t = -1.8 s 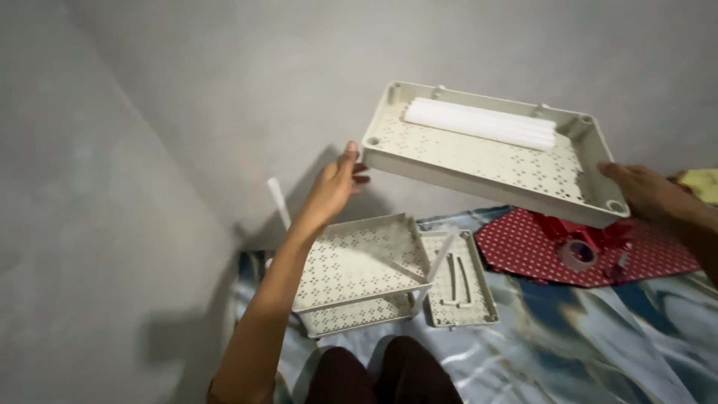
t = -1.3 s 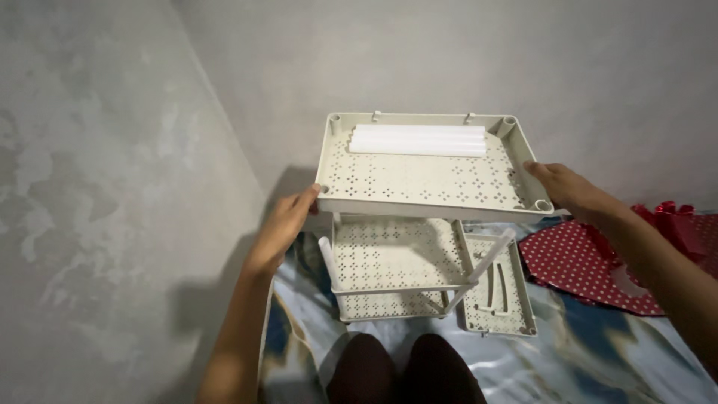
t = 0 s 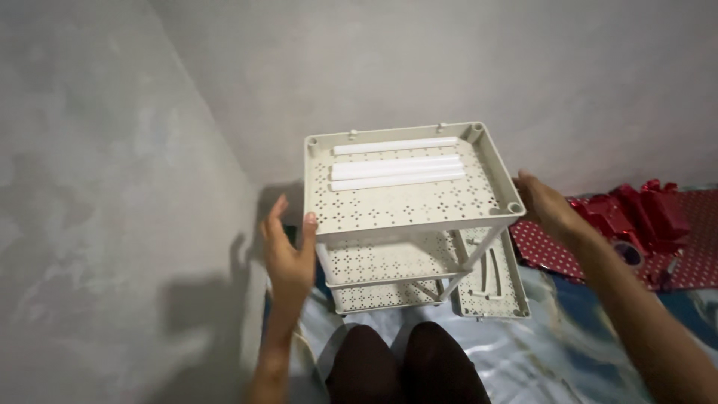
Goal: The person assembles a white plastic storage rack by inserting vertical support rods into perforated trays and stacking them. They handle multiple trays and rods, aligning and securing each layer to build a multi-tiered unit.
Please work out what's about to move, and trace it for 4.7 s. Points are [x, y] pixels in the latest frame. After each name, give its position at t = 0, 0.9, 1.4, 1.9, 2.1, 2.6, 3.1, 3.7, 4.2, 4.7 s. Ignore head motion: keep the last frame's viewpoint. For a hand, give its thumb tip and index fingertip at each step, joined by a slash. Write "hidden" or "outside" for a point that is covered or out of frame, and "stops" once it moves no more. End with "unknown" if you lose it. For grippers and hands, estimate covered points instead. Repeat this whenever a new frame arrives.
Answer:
cream perforated plastic tray: [406, 182] [405, 183] [401, 182] [396, 187] [393, 188] [393, 183] [381, 194] [352, 191] [350, 198] [349, 199]
two-tier plastic rack base: [390, 266] [390, 266] [390, 266] [385, 270] [380, 271] [384, 264] [388, 272] [383, 287] [368, 295] [364, 298]
white plastic rod: [397, 182] [401, 180] [397, 180] [392, 195] [388, 200] [351, 201] [332, 210] [302, 209] stops
white plastic rod: [397, 172] [401, 172] [397, 172] [393, 182] [390, 192] [359, 195] [339, 203] [311, 204] stops
white plastic rod: [395, 146] [402, 156] [399, 156] [396, 166] [394, 174] [400, 174] [388, 181] [360, 187] stops
white plastic rod: [396, 164] [401, 165] [398, 165] [394, 175] [392, 184] [393, 180] [379, 187] [350, 190] stops
left hand: [315, 218]/[292, 197] [488, 227]/[521, 202] [485, 230]/[517, 206] [480, 237]/[510, 223] [472, 243]/[497, 230] [427, 248]/[460, 256] [377, 270]/[416, 274] [382, 254]/[389, 235] [426, 254]/[447, 217] [419, 255]/[446, 224]
right hand: [522, 173]/[501, 188] [501, 231]/[494, 222] [497, 232]/[492, 222] [490, 249]/[491, 243] [481, 256]/[481, 249] [453, 279]/[451, 261] [469, 215]/[466, 197] [434, 243]/[427, 232] [436, 250]/[432, 230] [432, 253]/[430, 236]

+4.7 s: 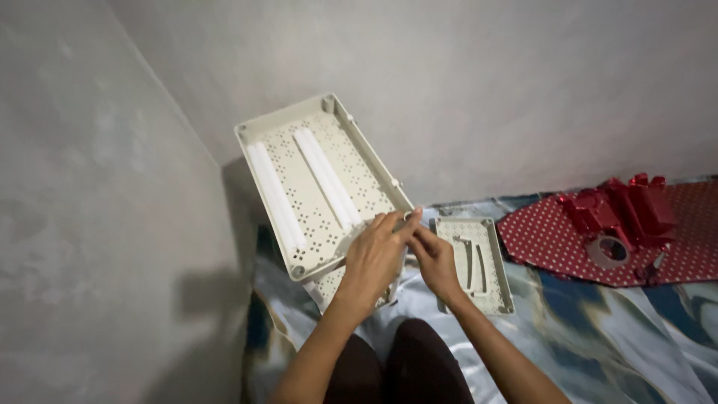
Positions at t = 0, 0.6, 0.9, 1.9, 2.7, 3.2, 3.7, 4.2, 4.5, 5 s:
cream perforated plastic tray: [322, 185] [326, 179] [327, 179] [338, 164] [343, 159] [341, 157] [346, 178] [365, 186] [358, 186] [359, 184]
two-tier plastic rack base: [337, 285] [345, 291] [339, 280] [355, 250] [350, 244] [346, 241] [343, 264] [359, 273] stops
white plastic rod: [270, 199] [276, 179] [287, 160] [320, 127] [342, 122] [341, 116] [339, 134] [345, 137] [338, 140] [334, 132]
white plastic rod: [282, 196] [290, 179] [302, 163] [323, 134] [342, 138] [342, 142] [345, 160] [357, 167] [352, 171] [353, 171]
white plastic rod: [333, 176] [339, 179] [346, 180] [337, 165] [345, 166] [343, 160] [348, 187] [356, 184] [351, 190] [351, 190]
white plastic rod: [323, 181] [328, 179] [336, 178] [327, 141] [343, 147] [342, 150] [346, 169] [358, 175] [353, 181] [353, 180]
left hand: [392, 241]/[418, 210] [345, 267]/[390, 243] [314, 263]/[352, 270] [289, 242]/[294, 228] [432, 185]/[449, 158] [433, 184]/[450, 161] [430, 215]/[438, 177] [255, 208]/[240, 186] [250, 213]/[250, 195] [249, 214]/[246, 194]
right hand: [409, 239]/[407, 222] [382, 275]/[380, 259] [388, 252]/[380, 248] [436, 171]/[435, 160] [444, 187]/[440, 177] [443, 188]/[440, 181] [444, 206]/[448, 175] [460, 234]/[459, 213] [463, 177]/[460, 176] [460, 180]/[461, 178]

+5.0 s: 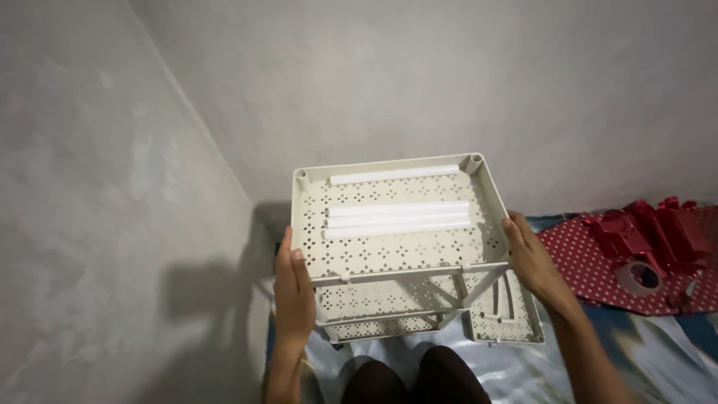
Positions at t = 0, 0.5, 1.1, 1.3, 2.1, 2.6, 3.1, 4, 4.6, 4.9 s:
white plastic rod: [394, 175] [372, 173] [441, 87] [528, 77] [511, 83] [455, 181] stops
white plastic rod: [398, 209] [392, 201] [392, 201] [392, 201] [392, 201] [392, 201] [391, 206] [318, 174] [282, 189] [267, 199]
left hand: [299, 253]/[292, 231] [368, 206]/[375, 194] [424, 180]/[423, 165] [464, 148]/[465, 123] [454, 154]/[467, 147] [400, 186]/[409, 181] [375, 216]/[377, 201] [323, 190]/[327, 177] [299, 209]/[302, 195] [294, 218]/[298, 207]
right hand: [507, 220]/[502, 217] [424, 177]/[417, 162] [461, 137]/[469, 126] [482, 122]/[484, 116] [471, 138]/[487, 124] [478, 151]/[506, 127] [413, 173]/[415, 160] [322, 224]/[321, 215] [304, 233]/[302, 218] [301, 239]/[297, 221]

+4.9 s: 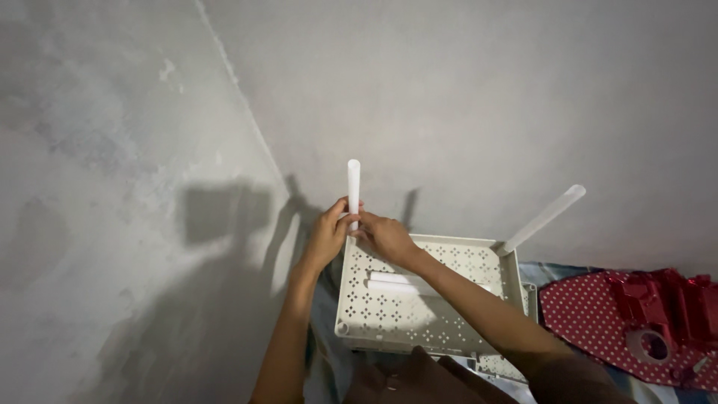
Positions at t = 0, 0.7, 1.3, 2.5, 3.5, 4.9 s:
cream perforated plastic tray: [427, 294] [427, 294] [432, 306] [445, 290] [456, 277] [456, 277]
white plastic rod: [353, 196] [346, 210] [378, 178] stops
white plastic rod: [426, 290] [426, 290] [426, 290] [426, 290] [678, 280] [625, 318]
left hand: [356, 213]/[361, 203] [345, 229]/[350, 214] [350, 291]/[335, 277] [379, 263]/[374, 244] [588, 323]/[596, 306] [504, 277]/[508, 262]
right hand: [356, 234]/[354, 215] [350, 246]/[350, 233] [504, 298]/[519, 286] [515, 274]/[516, 254] [601, 314]/[608, 311] [577, 358]/[626, 361]

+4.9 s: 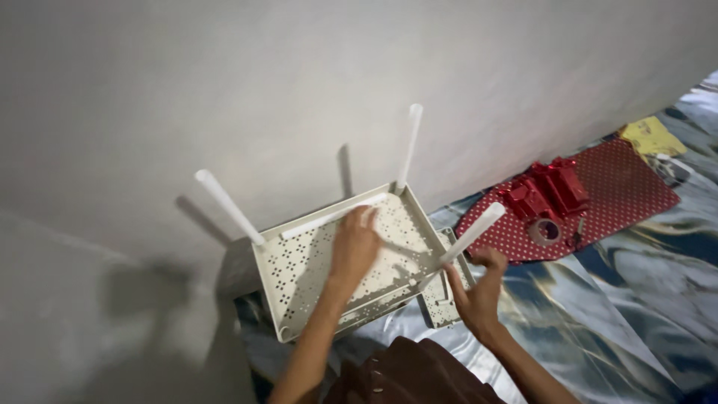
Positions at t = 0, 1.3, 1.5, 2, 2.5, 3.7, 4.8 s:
white plastic rod: [333, 217] [228, 253] [218, 278] [212, 291] [229, 282] [239, 323] hidden
left hand: [374, 231]/[372, 216] [229, 281]/[232, 273] [221, 293]/[228, 284] [234, 314]/[232, 294] [238, 311]/[236, 283] [258, 333]/[264, 317] [439, 360]/[448, 343]
right hand: [446, 269]/[474, 254] [250, 316]/[258, 307] [243, 328]/[251, 316] [245, 335]/[238, 310] [255, 335]/[251, 301] [253, 348]/[249, 324] [458, 327]/[459, 322]

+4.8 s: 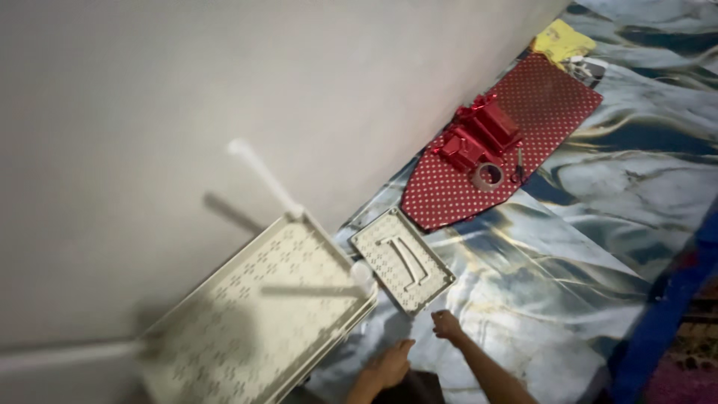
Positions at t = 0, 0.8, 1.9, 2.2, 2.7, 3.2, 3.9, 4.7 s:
cream perforated plastic tray: [402, 260] [404, 271] [454, 64] [290, 129] [213, 224] [225, 209] [235, 212] [244, 248]
left hand: [407, 362]/[412, 340] [401, 349]/[404, 332] outside outside outside outside outside [267, 402]/[227, 369]
right hand: [423, 314]/[424, 307] [413, 324]/[425, 317] [548, 132]/[553, 126] [388, 132]/[399, 122] [300, 180]/[318, 165] [325, 164]/[342, 158] [321, 172]/[336, 170] [353, 194]/[354, 178]

